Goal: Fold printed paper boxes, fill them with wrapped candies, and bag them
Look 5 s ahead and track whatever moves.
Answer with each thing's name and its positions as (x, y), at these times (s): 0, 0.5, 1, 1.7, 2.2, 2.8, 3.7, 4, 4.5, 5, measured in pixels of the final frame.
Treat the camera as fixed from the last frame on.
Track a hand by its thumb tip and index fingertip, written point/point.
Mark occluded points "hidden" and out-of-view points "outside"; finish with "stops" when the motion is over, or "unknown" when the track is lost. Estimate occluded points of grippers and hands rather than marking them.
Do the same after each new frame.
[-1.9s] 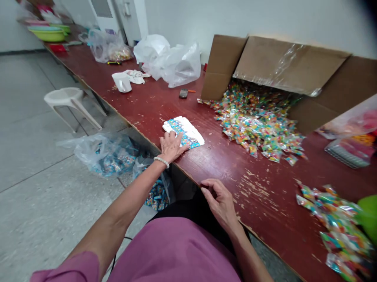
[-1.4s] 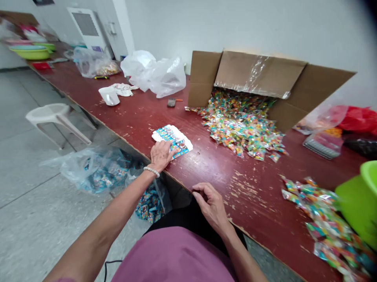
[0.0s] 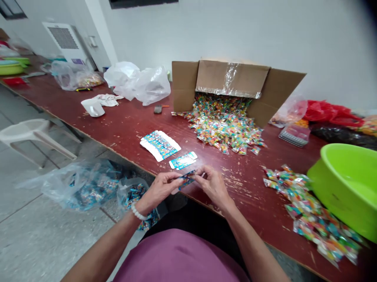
blue printed paper box: (186, 179) (181, 201) (185, 189) (186, 196) (182, 200) (184, 195) (182, 196) (182, 195) (184, 197) (186, 197)
left hand: (184, 181)/(186, 182) (194, 212)/(187, 210) (191, 190)/(188, 182) (188, 185)/(188, 183) (184, 180)/(192, 186) (185, 176)/(192, 183) (181, 178)/(191, 179) (180, 177)/(189, 176) (183, 177)/(191, 176) (186, 180)/(193, 177)
right hand: (193, 175)/(195, 178) (187, 203)/(188, 196) (193, 179)/(193, 187) (192, 181)/(194, 180) (190, 184)/(188, 188) (190, 180)/(190, 183) (191, 184)/(189, 186) (191, 183)/(190, 173) (191, 186)/(188, 186) (192, 182)/(193, 185)

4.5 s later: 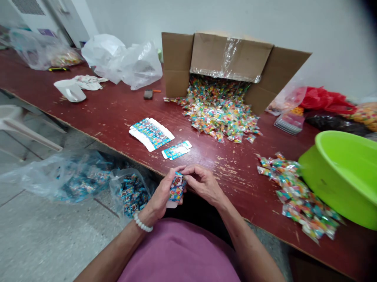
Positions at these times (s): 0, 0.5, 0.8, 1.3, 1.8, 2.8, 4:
blue printed paper box: (177, 189) (179, 189) (179, 187) (176, 185) (174, 185) (170, 180) (169, 191)
left hand: (176, 169)/(185, 167) (179, 171)/(187, 168) (178, 171)/(186, 167) (172, 169)/(183, 169) (172, 170)/(180, 166) (171, 173)/(176, 166) (167, 170)/(178, 170)
right hand: (184, 177)/(181, 177) (185, 173)/(187, 176) (186, 171)/(186, 173) (182, 177)/(183, 173) (178, 175)/(179, 168) (187, 169)/(188, 158) (175, 177)/(177, 175)

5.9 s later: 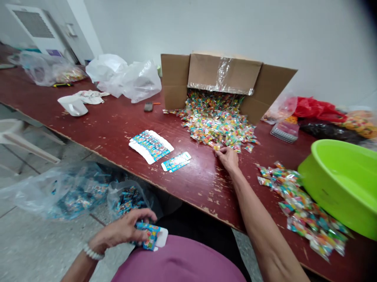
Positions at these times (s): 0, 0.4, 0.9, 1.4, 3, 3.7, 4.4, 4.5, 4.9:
blue printed paper box: (151, 236) (163, 207) (166, 210) (164, 212) hidden hidden hidden hidden hidden
blue printed paper box: (176, 162) (176, 162) (176, 162) (176, 162) (176, 164) (175, 197) (162, 219) (159, 220) (162, 206)
wrapped candy: (219, 150) (174, 196) (170, 196) hidden hidden hidden hidden hidden hidden
left hand: (152, 241)/(155, 226) (166, 210)/(167, 202) (167, 195)/(175, 195) (168, 198)/(174, 197) unknown
right hand: (216, 150)/(217, 153) (181, 196)/(176, 196) (177, 191)/(175, 194) (173, 200)/(173, 195) (181, 162)/(187, 154) (175, 185)/(181, 181) (171, 207)/(172, 205) (171, 212)/(172, 208) (169, 197)/(171, 192)

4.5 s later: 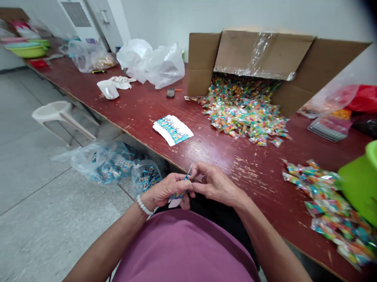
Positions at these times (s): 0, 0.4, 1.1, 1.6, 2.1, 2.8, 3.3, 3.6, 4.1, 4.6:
blue printed paper box: (180, 189) (183, 179) (192, 183) (188, 189) (186, 188) (185, 187) (172, 199) (167, 189) (194, 181) (191, 187)
wrapped candy: hidden hidden hidden hidden hidden hidden (234, 149) (239, 148) (201, 169) hidden
left hand: (193, 186)/(194, 194) (196, 180)/(193, 181) (193, 176)/(192, 169) (193, 176)/(191, 172) (183, 167)/(198, 183) (189, 170)/(193, 173) (173, 195)/(171, 192) (167, 193)/(166, 189) (200, 185)/(202, 176) (198, 174)/(200, 176)
right hand: (191, 184)/(192, 181) (189, 172)/(191, 169) (198, 171)/(197, 172) (197, 178)/(197, 177) (191, 173)/(191, 174) (228, 150)/(228, 146) (232, 151)/(234, 146) (240, 144)/(237, 146) (207, 168)/(206, 171) (197, 177)/(197, 175)

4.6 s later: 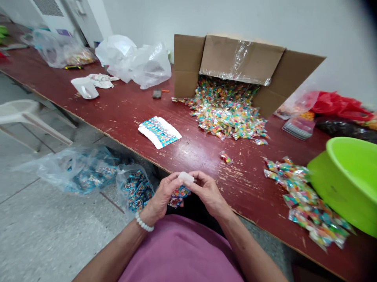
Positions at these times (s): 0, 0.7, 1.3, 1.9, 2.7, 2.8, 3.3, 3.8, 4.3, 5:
blue printed paper box: (180, 192) (177, 193) (158, 188) hidden hidden hidden hidden hidden hidden hidden
blue printed paper box: hidden hidden (164, 140) (164, 138) (187, 160) (187, 167) (185, 185) (189, 178) (187, 185) (180, 190)
left hand: (186, 178)/(189, 180) (177, 169)/(191, 175) (157, 172)/(162, 169) (166, 147)/(158, 135) (186, 168)/(177, 157) (187, 170)/(181, 162) (201, 204)/(198, 197) (194, 184)/(190, 177) (188, 178)/(186, 169) (180, 168)/(193, 180)
right hand: (185, 182)/(186, 179) (184, 181)/(183, 184) (178, 193)/(177, 183) (194, 162)/(194, 160) (197, 155)/(196, 153) (196, 158)/(195, 156) (182, 185)/(184, 164) (190, 173)/(185, 175) (192, 172)/(190, 171) (188, 174)/(187, 178)

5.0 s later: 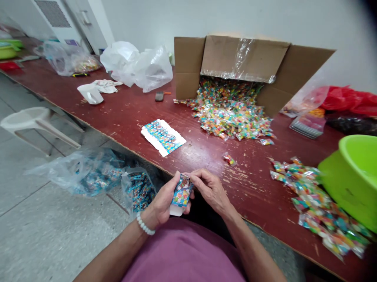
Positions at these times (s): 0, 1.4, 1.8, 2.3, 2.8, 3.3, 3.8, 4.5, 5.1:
blue printed paper box: (181, 194) (182, 173) (183, 182) (190, 190) (191, 189) (189, 194) (188, 195) (183, 195) (184, 195)
wrapped candy: (229, 159) (202, 174) (197, 180) (200, 180) (199, 184) hidden hidden hidden hidden
left hand: (182, 171)/(195, 183) (183, 166)/(176, 158) (184, 176)/(175, 172) (197, 189)/(198, 185) (202, 195)/(201, 188) (191, 173)/(199, 187) (190, 175)/(200, 182) (185, 170)/(190, 183) (186, 172)/(193, 184)
right hand: (190, 178)/(189, 182) (204, 174)/(205, 174) (202, 182)/(196, 182) (202, 182)/(199, 182) (204, 182)/(199, 177) (197, 178)/(195, 171) (193, 181)/(193, 173) (190, 186)/(185, 187) (187, 180)/(189, 182)

